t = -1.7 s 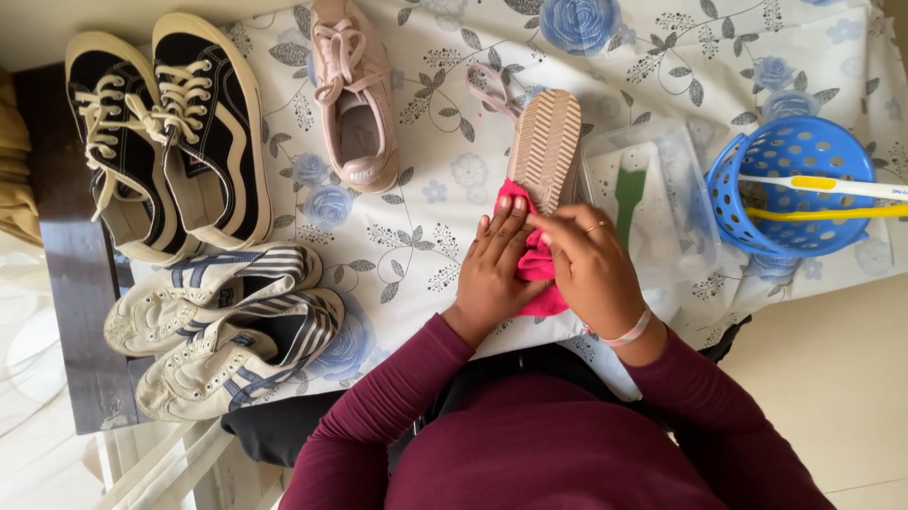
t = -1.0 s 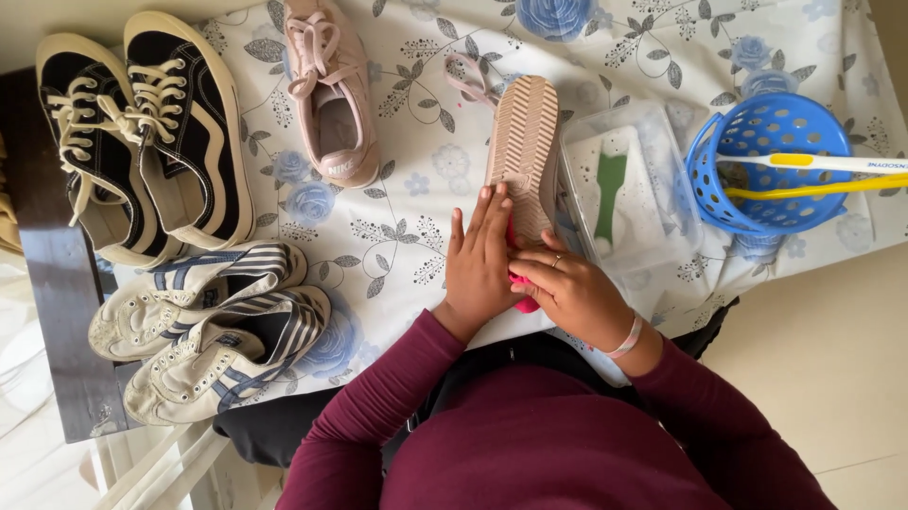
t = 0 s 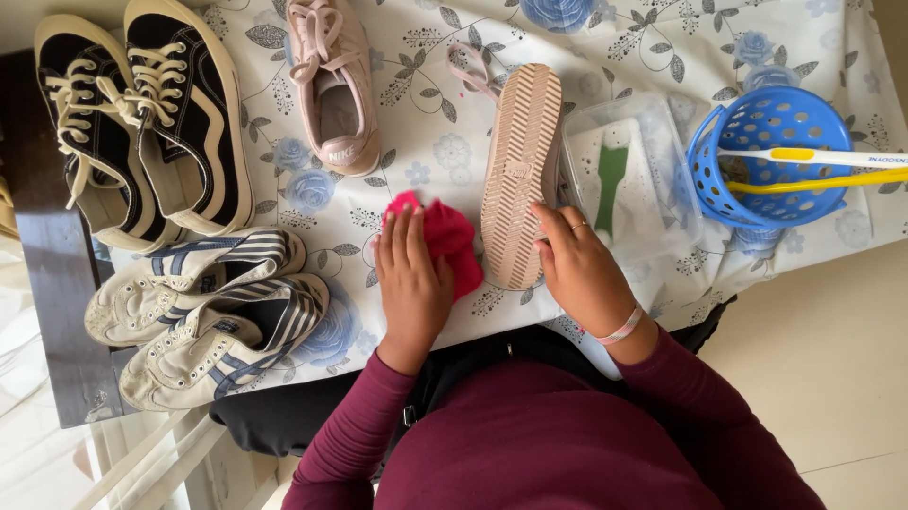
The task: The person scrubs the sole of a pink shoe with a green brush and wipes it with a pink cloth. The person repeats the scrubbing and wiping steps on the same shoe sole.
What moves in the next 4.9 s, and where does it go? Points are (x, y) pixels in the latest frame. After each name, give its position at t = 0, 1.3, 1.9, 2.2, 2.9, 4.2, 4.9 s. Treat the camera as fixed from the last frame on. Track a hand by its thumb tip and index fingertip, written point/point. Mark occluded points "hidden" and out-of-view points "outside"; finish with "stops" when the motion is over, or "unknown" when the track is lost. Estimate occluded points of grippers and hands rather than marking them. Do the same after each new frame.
bright pink cloth: (437, 244) (419, 253) stops
left hand: (437, 261)/(419, 212) (536, 279)/(496, 217) (532, 281)/(498, 218) (533, 281)/(501, 218) (533, 282)/(500, 219) (530, 282)/(498, 219) (542, 280)/(507, 212)
right hand: (542, 245)/(532, 207) (540, 234)/(542, 225) (544, 232)/(542, 225) (548, 230)/(553, 227) (547, 235)/(538, 221) (541, 221)/(514, 201) (607, 215)/(620, 192)

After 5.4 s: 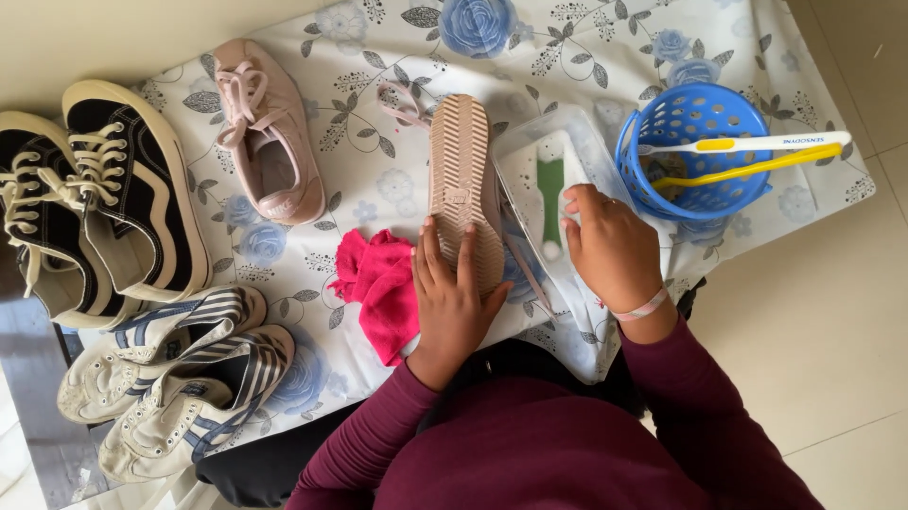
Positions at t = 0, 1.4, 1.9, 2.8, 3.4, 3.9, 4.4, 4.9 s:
green scrubbing brush: (550, 197) (547, 194) (555, 206) (552, 196) (545, 204) (583, 175) (561, 174) (537, 173)
left hand: (513, 284)/(469, 227) (512, 276)/(470, 222) (504, 283)/(466, 230) (510, 293)/(462, 255) (511, 274)/(470, 230) (518, 289)/(516, 244) (514, 304)/(515, 252) (495, 277)/(506, 256)
right hand: (568, 226)/(572, 200) (577, 212)/(577, 193) (568, 232)/(576, 197) (601, 223)/(568, 191) (599, 235)/(565, 204) (609, 218)/(606, 180) (611, 227)/(587, 179) (579, 207)/(554, 178)

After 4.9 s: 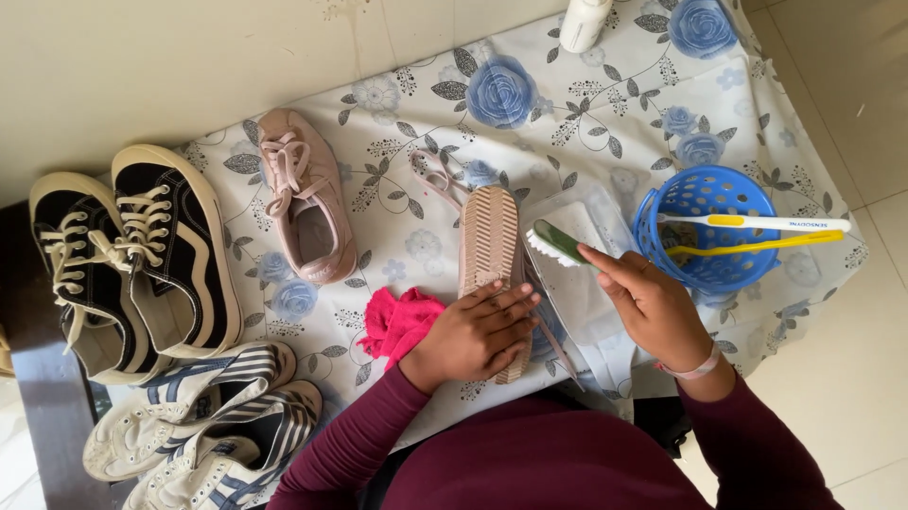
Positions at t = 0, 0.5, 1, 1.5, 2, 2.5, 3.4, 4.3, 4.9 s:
green scrubbing brush: (566, 246) (509, 243) (519, 237) (517, 222) (523, 210) (517, 199) (508, 194) (494, 205) (518, 211)
left hand: (527, 344)/(537, 323) (514, 336)/(527, 321) (504, 332)/(523, 320) (517, 328)/(516, 285) (520, 327)/(519, 284) (518, 329)/(520, 287) (518, 322)/(519, 283) (517, 318)/(523, 284) (530, 373)/(551, 338)
right hand: (605, 279)/(582, 251) (553, 257)/(526, 244) (548, 244)/(547, 249) (541, 230)/(548, 237) (547, 217)/(552, 224) (539, 204)/(549, 207) (528, 205)/(537, 202) (519, 216)/(521, 214) (540, 223)/(547, 224)

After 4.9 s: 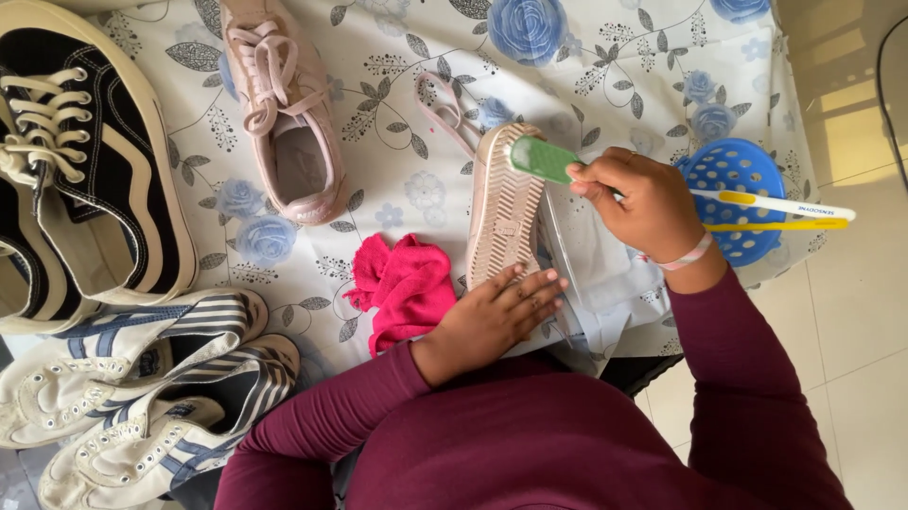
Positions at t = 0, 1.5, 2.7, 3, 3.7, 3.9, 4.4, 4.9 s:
green scrubbing brush: (553, 163) (503, 146) (514, 134) (559, 140) (550, 159) (522, 156) (505, 164) (529, 174)
left hand: (528, 334)/(558, 302) (533, 318)/(533, 244) (545, 323)/(523, 238) (539, 319)/(531, 239) (534, 314)/(531, 238) stops
right hand: (576, 180)/(584, 181) (529, 159)/(536, 165) (532, 151)/(539, 143) (579, 160)/(589, 148) (570, 179)/(574, 168) (545, 176)/(546, 165) (524, 185)/(529, 177) (547, 194)/(552, 180)

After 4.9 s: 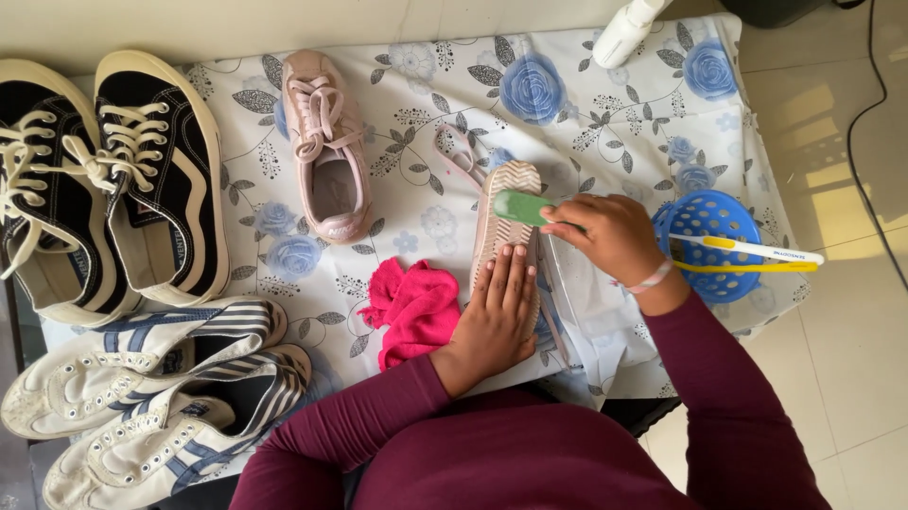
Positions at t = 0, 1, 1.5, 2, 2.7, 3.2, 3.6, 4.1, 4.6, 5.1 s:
green scrubbing brush: (532, 210) (557, 231) (559, 241) (545, 243) (518, 243) (520, 247) (545, 262) (541, 275) (532, 282) (530, 288)
left hand: (532, 338)/(533, 267) (515, 344)/(520, 286) (503, 344)/(513, 333) (521, 341)/(522, 331) (508, 348)/(487, 281) (508, 349)/(491, 281) (510, 347)/(484, 276) (509, 348)/(470, 274) stops
right hand: (548, 228)/(552, 216) (573, 252)/(580, 244) (577, 262)/(584, 253) (565, 262)/(571, 254) (537, 264)/(538, 253) (536, 265)/(541, 254) (564, 283)/(565, 271) (560, 292)/(562, 284) (549, 298)/(552, 290) (546, 304)/(549, 289)

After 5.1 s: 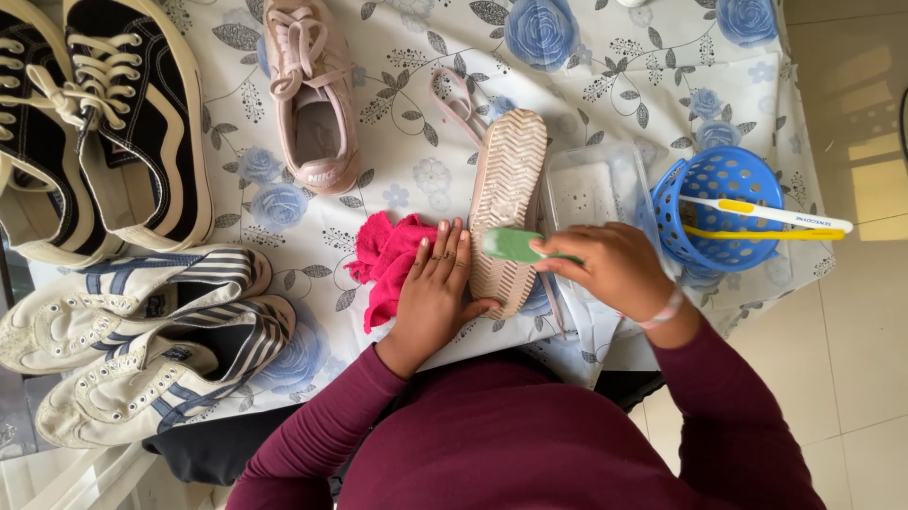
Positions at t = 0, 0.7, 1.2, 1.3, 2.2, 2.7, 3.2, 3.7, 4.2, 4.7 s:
green scrubbing brush: (522, 246) (544, 261) (517, 257) (541, 261) (531, 206) (539, 207) (533, 219) (535, 148) (531, 119) (484, 212)
right hand: (537, 264)/(542, 249) (567, 277)/(568, 270) (538, 274)/(541, 271) (563, 278)/(564, 275) (554, 225)/(556, 226) (558, 224)/(561, 222) (551, 240)/(556, 242) (555, 170)/(553, 156) (544, 149)/(552, 126) (535, 230)/(505, 206)

